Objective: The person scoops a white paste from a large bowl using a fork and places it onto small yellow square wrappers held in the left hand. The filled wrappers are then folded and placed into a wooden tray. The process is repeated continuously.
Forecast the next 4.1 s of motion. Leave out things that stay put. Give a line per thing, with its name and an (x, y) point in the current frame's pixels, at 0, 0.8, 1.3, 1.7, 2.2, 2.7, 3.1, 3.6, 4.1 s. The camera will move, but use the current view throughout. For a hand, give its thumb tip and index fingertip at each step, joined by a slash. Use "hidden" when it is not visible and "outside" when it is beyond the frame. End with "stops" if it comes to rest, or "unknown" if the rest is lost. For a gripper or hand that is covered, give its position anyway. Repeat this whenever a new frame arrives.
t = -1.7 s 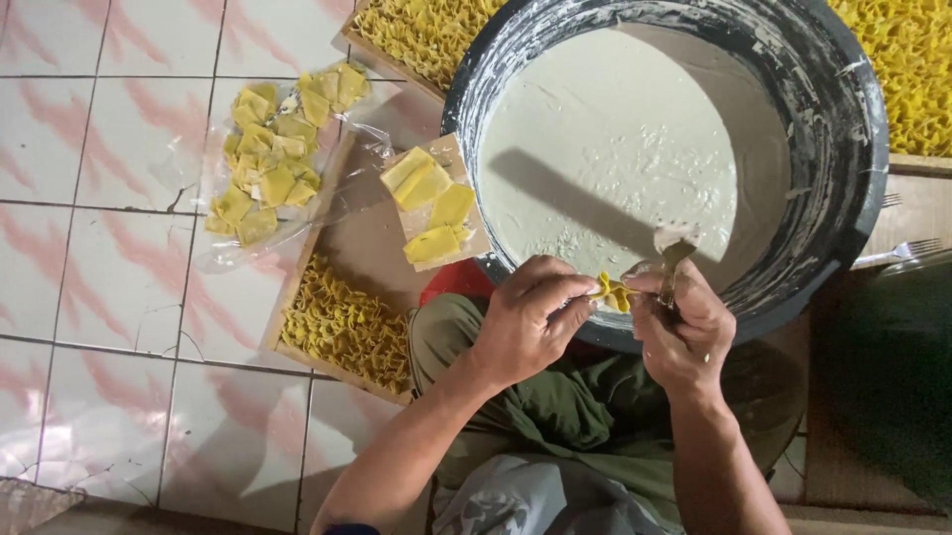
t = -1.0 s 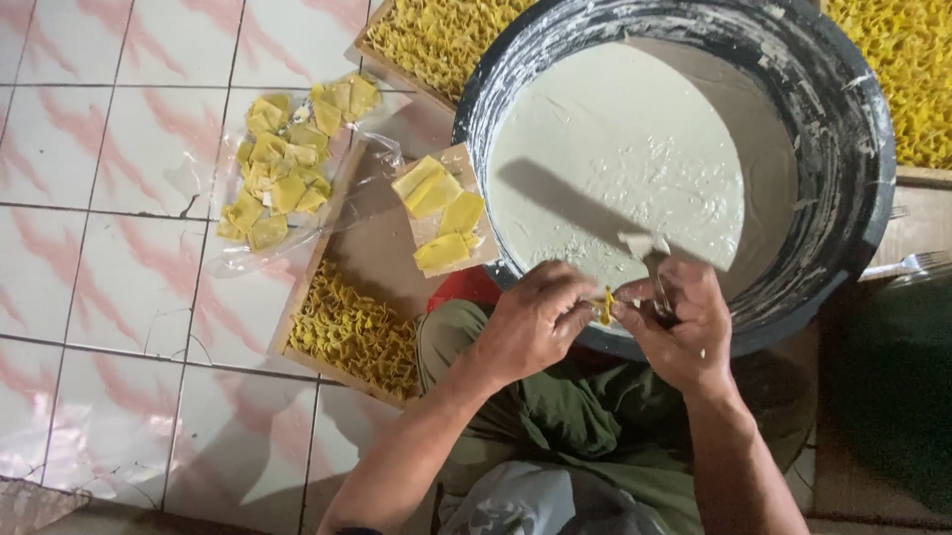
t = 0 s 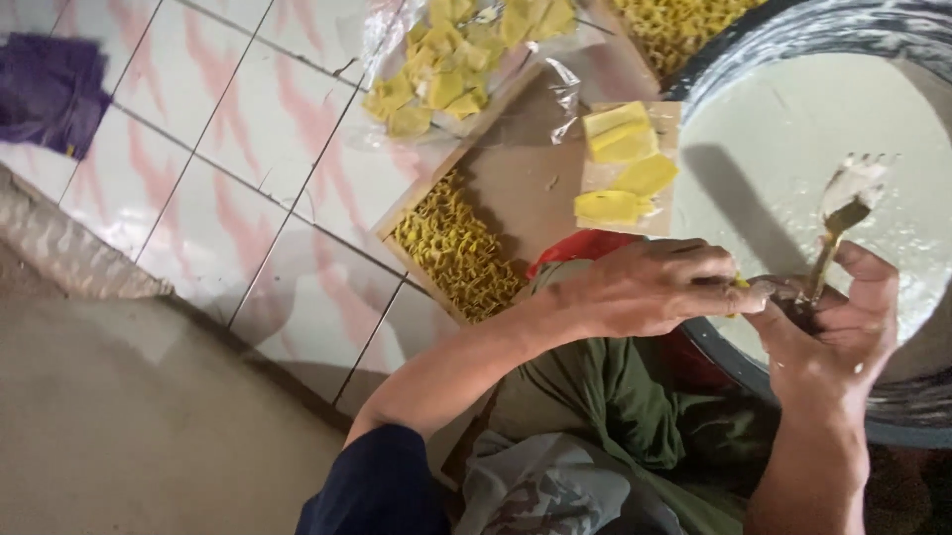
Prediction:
gold metal fork: (829, 250) (866, 350) (876, 320) (886, 313) (881, 315) (873, 306) (862, 308) (688, 131) (690, 128)
yellow square wrapper: hidden hidden hidden hidden (619, 147) (632, 176) (618, 159) (620, 169) (590, 138)
left hand: (698, 297)/(761, 307) (509, 246)/(517, 255) (526, 274)/(526, 281) (589, 156)/(598, 144) (600, 129)/(603, 125) (619, 180)/(608, 193) (607, 157)/(606, 166) (609, 166)/(611, 173) (567, 139)/(568, 142)
right hand: (745, 296)/(827, 247) (832, 347)/(820, 358) (823, 338)/(863, 329) (820, 340)/(850, 328) (816, 341)/(852, 325) (814, 340)/(842, 321) (808, 336)/(815, 325) (640, 162)/(654, 160) (642, 172)/(658, 169)

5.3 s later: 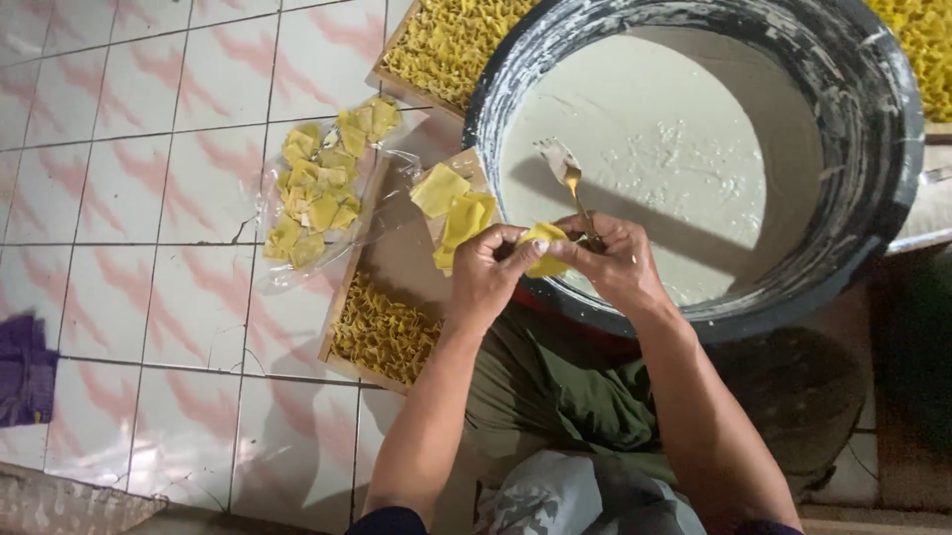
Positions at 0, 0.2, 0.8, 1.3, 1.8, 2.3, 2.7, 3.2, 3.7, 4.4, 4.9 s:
gold metal fork: (576, 193) (590, 197) (620, 192) (604, 273) (596, 281) (594, 270) (612, 249) (662, 254) (674, 224) (683, 242) (685, 228)
yellow square wrapper: (544, 250) (557, 256) (572, 253) (509, 231) (501, 231) (493, 236) (588, 227) (577, 217) (609, 259) (626, 267) (621, 279)
left hand: (542, 242)/(530, 242) (549, 249)/(537, 238) (565, 240)/(570, 256) (491, 215)/(501, 245) (476, 215)/(482, 215) (467, 222)/(474, 220) (547, 215)/(563, 213) (550, 199)/(559, 197) (591, 247)/(596, 248) (610, 275)/(611, 240) (609, 282)/(623, 247)
right hand: (547, 251)/(556, 231) (560, 242)/(562, 237) (595, 235)/(596, 235) (638, 275)/(630, 288) (628, 291)/(610, 285) (632, 279)/(614, 272) (622, 283)/(626, 253) (687, 283)/(679, 272) (624, 252)/(635, 240) (638, 265)/(644, 258) (633, 272)/(669, 235)

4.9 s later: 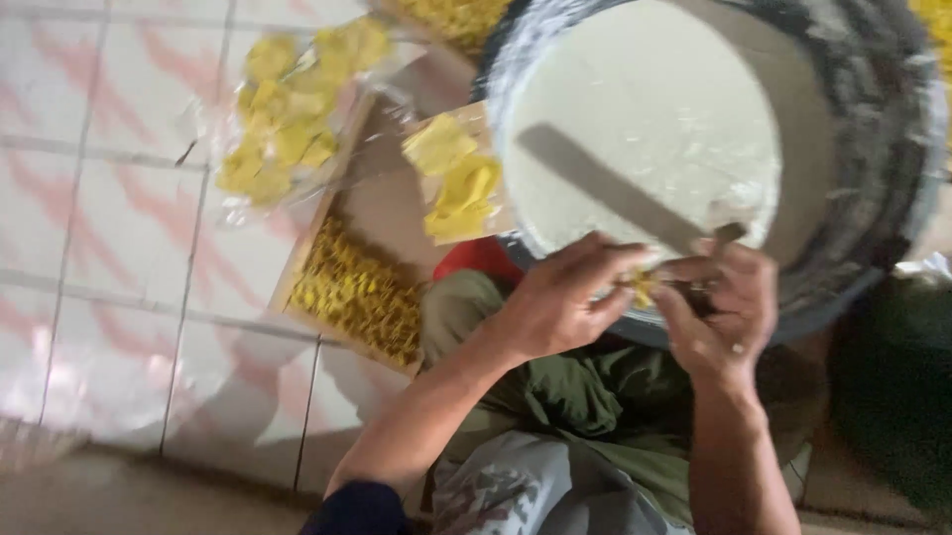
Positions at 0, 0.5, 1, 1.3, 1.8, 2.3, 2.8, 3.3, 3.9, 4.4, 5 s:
gold metal fork: (723, 245) (684, 226) (692, 238) (696, 244) (703, 252) (699, 253) (643, 250) (618, 227) (632, 231) (594, 260) (584, 264)
yellow square wrapper: (641, 288) (551, 276) hidden hidden hidden hidden hidden hidden hidden hidden hidden
yellow square wrapper: (467, 186) (467, 186) (467, 186) (467, 186) (467, 186) (459, 192) (490, 245) (555, 288) (573, 287) (504, 247) (488, 229)
left hand: (625, 288)/(655, 257) (538, 280)/(548, 267) (344, 217)/(346, 223) (336, 234)/(335, 235) (389, 200)/(389, 191) (436, 187)/(437, 193) (480, 244)/(477, 224) (553, 290)/(545, 270) (572, 277)/(564, 298) (472, 223)/(480, 218) (460, 214)/(462, 208)
right hand: (654, 282)/(704, 250) (649, 273)/(661, 244) (708, 304)/(705, 315) (691, 300)/(690, 323) (673, 286)/(692, 269) (662, 291)/(689, 272) (611, 285)/(621, 262) (578, 270)/(579, 269) (611, 268)/(603, 263) (622, 277)/(604, 269) (611, 292)/(597, 276)

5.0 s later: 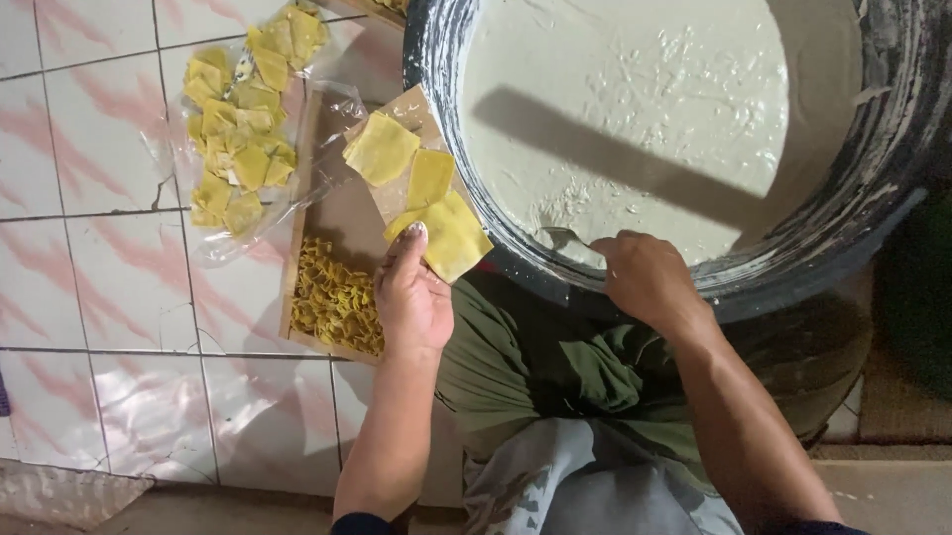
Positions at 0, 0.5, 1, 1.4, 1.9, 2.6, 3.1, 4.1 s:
gold metal fork: (577, 241) (601, 237) (627, 237) (712, 210) (623, 232) (698, 221) (718, 239) (681, 225)
yellow square wrapper: (452, 238) (509, 213) (582, 188) (588, 219) (562, 194) (612, 257) (633, 266) (613, 283)
left hand: (416, 230)/(419, 221) (472, 205)/(482, 199) (544, 174)/(562, 173) (556, 191)/(565, 202) (520, 187)/(534, 176) (584, 231)/(597, 234) (607, 283)/(605, 269) (612, 321)/(644, 291)
right hand: (612, 267)/(595, 251) (637, 270)/(622, 246) (665, 278)/(657, 251) (670, 261)/(680, 231) (639, 286)/(617, 256) (624, 264)/(662, 280) (663, 263)/(669, 250) (629, 298)/(659, 256)

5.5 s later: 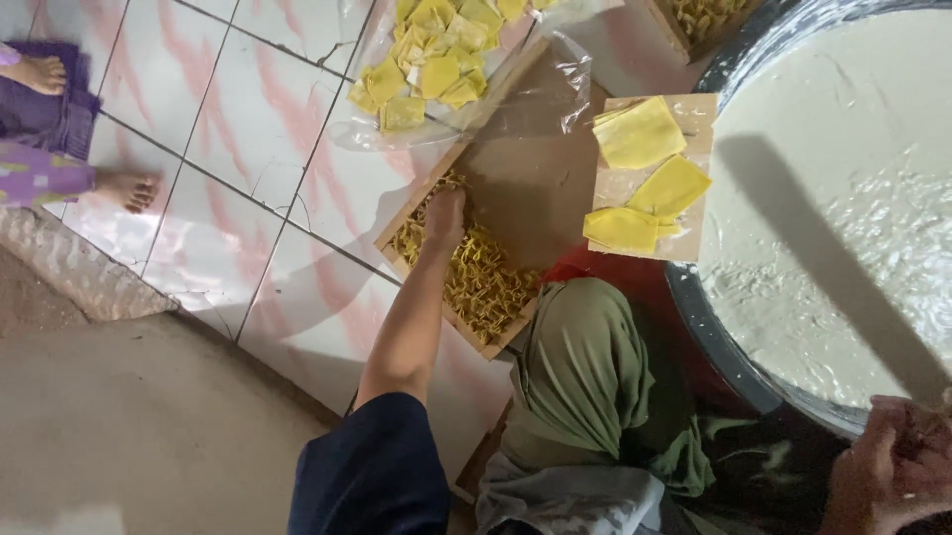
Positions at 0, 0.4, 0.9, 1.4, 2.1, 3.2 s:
left hand: (457, 205)/(462, 206) (457, 206)/(466, 194) (479, 165)/(483, 155) (499, 178)/(504, 174) (461, 210)/(462, 211) (619, 160)/(642, 154)
right hand: (883, 411)/(876, 410) (881, 402)/(934, 396) (883, 405)/(934, 400) (888, 407)/(907, 393) (877, 405)/(869, 412) (882, 411)/(928, 405)

